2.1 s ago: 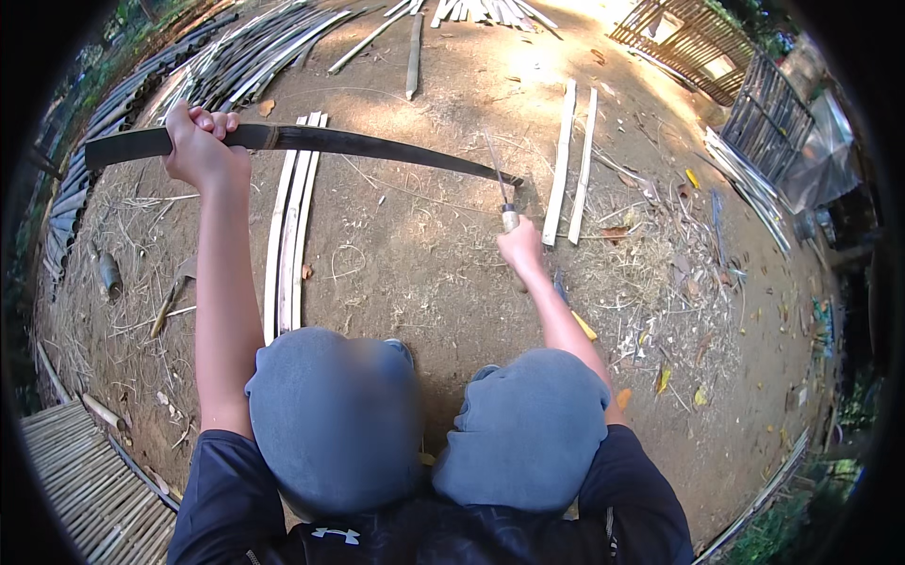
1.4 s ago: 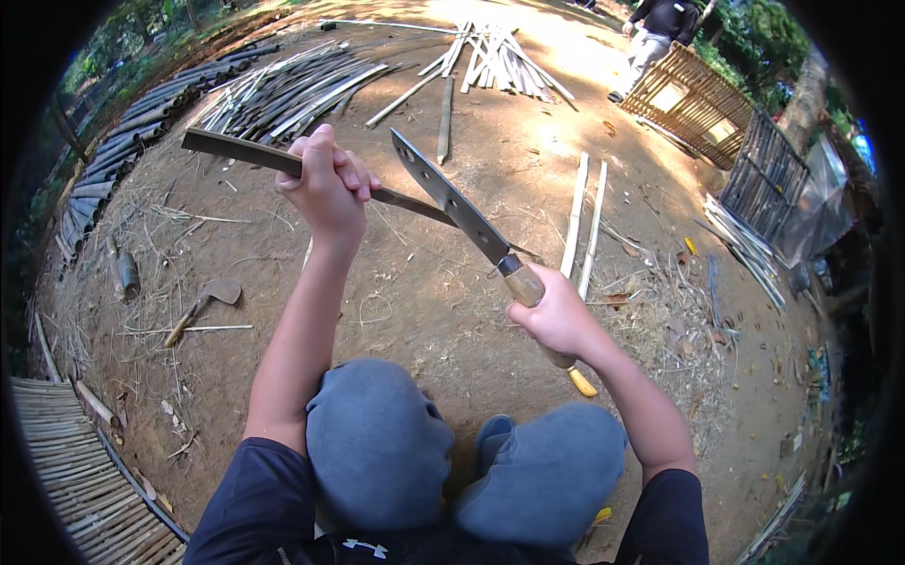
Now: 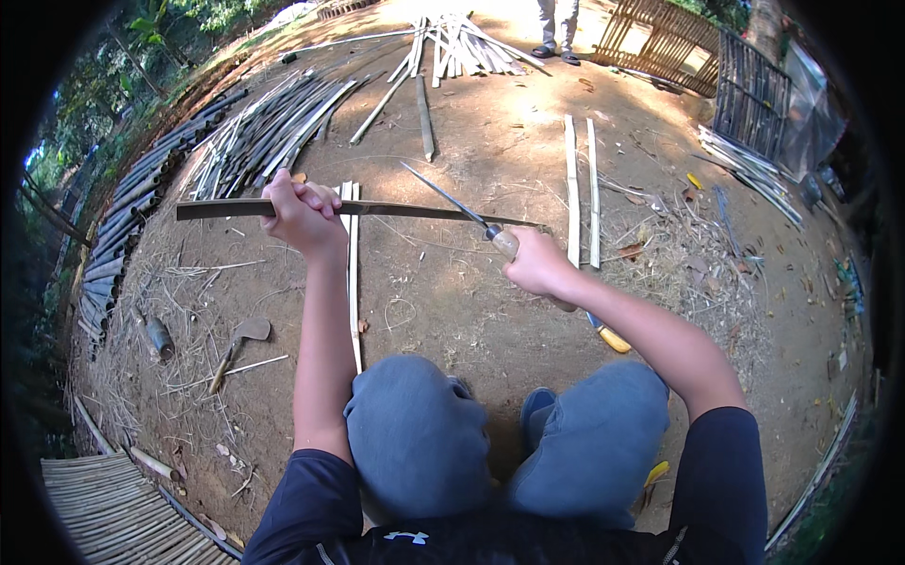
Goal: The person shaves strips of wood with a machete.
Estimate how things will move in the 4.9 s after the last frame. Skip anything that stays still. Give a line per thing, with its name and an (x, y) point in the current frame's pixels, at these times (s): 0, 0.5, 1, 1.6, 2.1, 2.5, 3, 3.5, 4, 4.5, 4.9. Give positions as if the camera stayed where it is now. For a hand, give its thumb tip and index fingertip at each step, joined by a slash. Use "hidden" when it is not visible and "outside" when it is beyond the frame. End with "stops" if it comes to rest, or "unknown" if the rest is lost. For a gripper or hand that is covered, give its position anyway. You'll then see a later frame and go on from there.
bamboo strip with dark outer skin: (375, 208) (390, 218) (409, 220) (377, 222) (389, 221) (381, 224) (379, 227) (383, 225) (389, 224) stops
machete with wooden handle: (474, 218) (451, 241) (468, 242) (432, 255) (433, 257) (431, 256) (440, 248) (457, 244) (485, 234) (484, 252) (479, 244)
left hand: (280, 173)/(295, 196) (252, 187)/(263, 212) (254, 196)/(269, 213) (246, 208)/(269, 215) (248, 205)/(270, 211) (243, 208)/(260, 223) (240, 213)/(254, 225) stops
right hand: (512, 267)/(512, 255) (496, 287)/(495, 271) (497, 287)/(497, 275) (473, 306)/(476, 291) (479, 307)/(479, 288) (474, 307)/(474, 287) (480, 300)/(478, 284) (494, 293)/(492, 274) (510, 285)/(509, 274) (509, 302)/(511, 288) (499, 296)/(502, 283)

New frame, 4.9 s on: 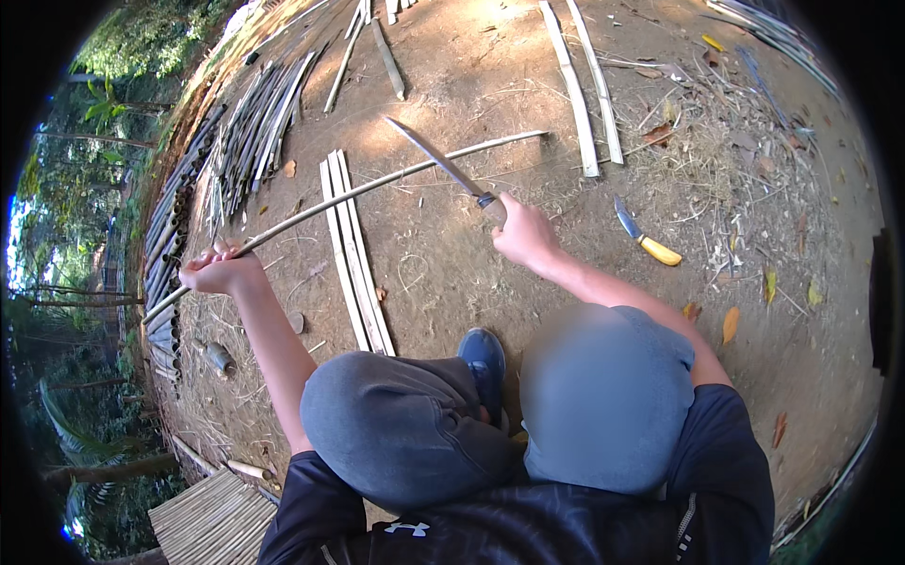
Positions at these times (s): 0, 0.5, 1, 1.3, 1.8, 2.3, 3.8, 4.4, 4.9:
bamboo strip with dark outer skin: (344, 196) (347, 192) (346, 188) (350, 188) (350, 181) (303, 200) (341, 191) (355, 185) (357, 183)
machete with wooden handle: (460, 177) (456, 175) (491, 158) (502, 157) (509, 157) (376, 188) (421, 187) (453, 166) (467, 163)
left hand: (190, 262)/(207, 266) (179, 258)/(207, 260) (179, 258)/(208, 253) (180, 254)/(208, 252) (171, 251)/(200, 245) (176, 237)/(196, 247) (194, 245)/(205, 255) stops
right hand: (502, 230)/(503, 213) (500, 225)/(502, 204) (524, 206)/(525, 188) (530, 205)/(531, 189) (536, 205)/(540, 192) (452, 229)/(448, 212) (478, 236)/(477, 214) (496, 217)/(492, 198) (506, 211)/(507, 194)

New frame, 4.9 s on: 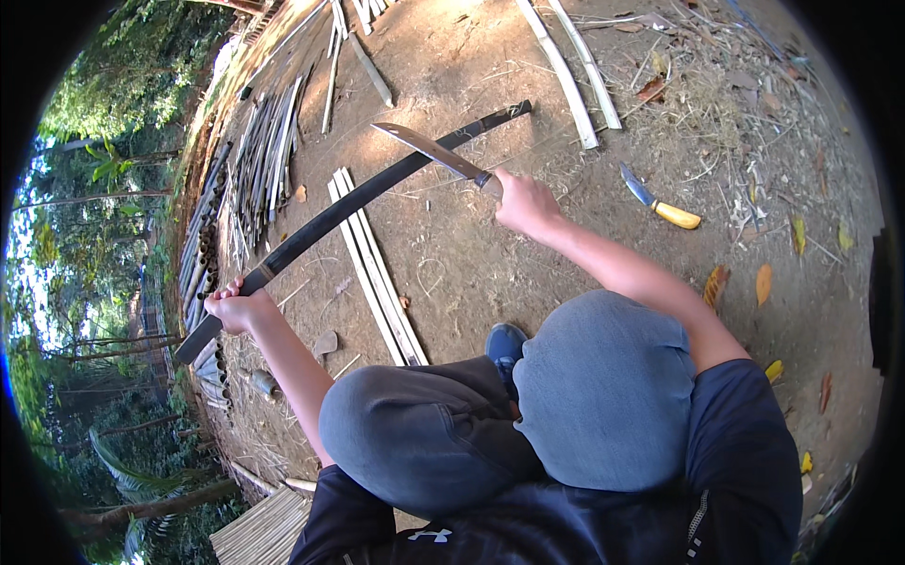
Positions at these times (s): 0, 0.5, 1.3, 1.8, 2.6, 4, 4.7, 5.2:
bamboo strip with dark outer skin: (351, 203) (354, 202) (327, 213) (306, 234) (322, 232) (341, 215) stops
machete with wooden handle: (455, 162) (484, 147) (474, 148) (349, 218) (378, 211) (429, 167) (470, 154) (496, 133)
left hand: (209, 294)/(220, 300) (212, 294)/(222, 299) (186, 295)/(210, 293) (193, 299)/(219, 292) (204, 303)/(225, 301) (212, 295)/(226, 297) stops
right hand: (505, 203)/(503, 185) (523, 192)/(522, 176) (513, 191)/(513, 176) (424, 250)/(414, 227) (454, 245)/(445, 226) (485, 205)/(479, 188) (514, 194)/(515, 178) (522, 176)/(526, 166)

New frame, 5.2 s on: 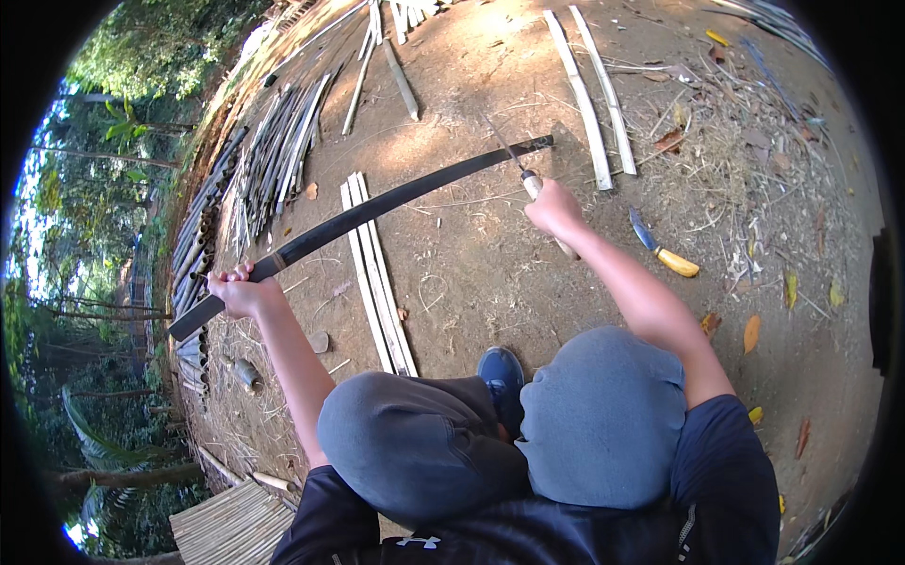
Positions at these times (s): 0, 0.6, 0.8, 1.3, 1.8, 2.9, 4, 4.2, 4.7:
bamboo strip with dark outer skin: (359, 213) (322, 235) (319, 246) (333, 234) (350, 222) (371, 212) (351, 219) (359, 218) (365, 213)
machete with wooden handle: (518, 162) (429, 196) (400, 220) (462, 177) (453, 190) (528, 160) (545, 168) (556, 160) (556, 154)
right hand: (536, 207)/(540, 198) (480, 240)/(480, 219) (464, 257)/(462, 236) (501, 224)/(502, 210) (504, 231)/(502, 215) (547, 211)/(551, 199) (572, 206)/(573, 198) (574, 191)/(577, 183) (574, 197)/(577, 186)

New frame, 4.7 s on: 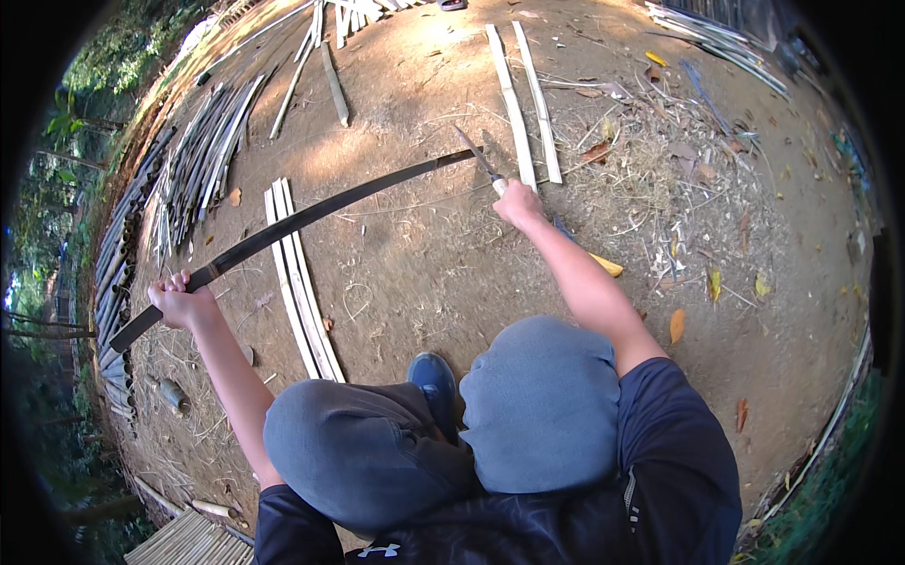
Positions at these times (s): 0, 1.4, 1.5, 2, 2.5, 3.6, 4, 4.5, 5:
bamboo strip with dark outer skin: (297, 220) (213, 246) (207, 246) (187, 259) (209, 269) (248, 254) (249, 256) (255, 256) (236, 266)
machete with wooden handle: (485, 164) (325, 133) (303, 141) (262, 191) (241, 268) (302, 232) (312, 227) (323, 235) (368, 208)
left hand: (157, 283)/(164, 294) (115, 291)/(136, 250) (101, 302)/(119, 256) (65, 314)/(88, 298) (78, 335)/(102, 333) (93, 342)/(112, 346) (96, 340)/(114, 346) (103, 340)/(119, 347) (103, 326)/(121, 334)
right hand: (501, 205)/(504, 195) (390, 191)/(398, 174) (364, 200)/(373, 182) (333, 252)/(334, 229) (339, 302)/(333, 283) (378, 268)/(370, 253) (382, 269)/(378, 254) (403, 260)/(394, 246) (416, 246)/(414, 230)

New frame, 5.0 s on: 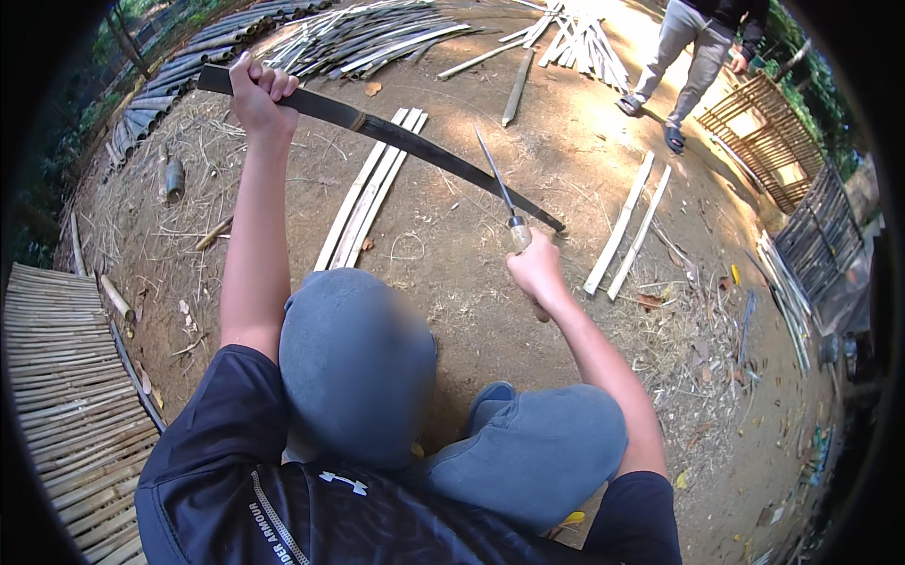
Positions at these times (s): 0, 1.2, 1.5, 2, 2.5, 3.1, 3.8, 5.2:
bamboo strip with dark outer skin: (399, 137) (431, 155) (435, 155) (415, 155) (424, 160) (426, 150) (413, 133) (420, 141)
machete with wooden handle: (506, 198) (567, 239) (555, 229) (501, 222) (539, 237) (568, 263) (497, 157) (497, 183)
left hand: (246, 52)/(252, 75) (238, 57)/(243, 76) (231, 49)/(244, 65) (246, 76)/(250, 88) (247, 76)/(250, 86) (242, 64)/(275, 65) (216, 84)/(295, 76) (209, 91)/(283, 86)
right hand: (513, 252)/(519, 241) (562, 270)/(563, 272) (547, 271)/(553, 271) (512, 276)/(519, 265) (532, 281)/(541, 272) (556, 292)/(561, 287) (512, 239)/(516, 231) (508, 264)/(508, 244)

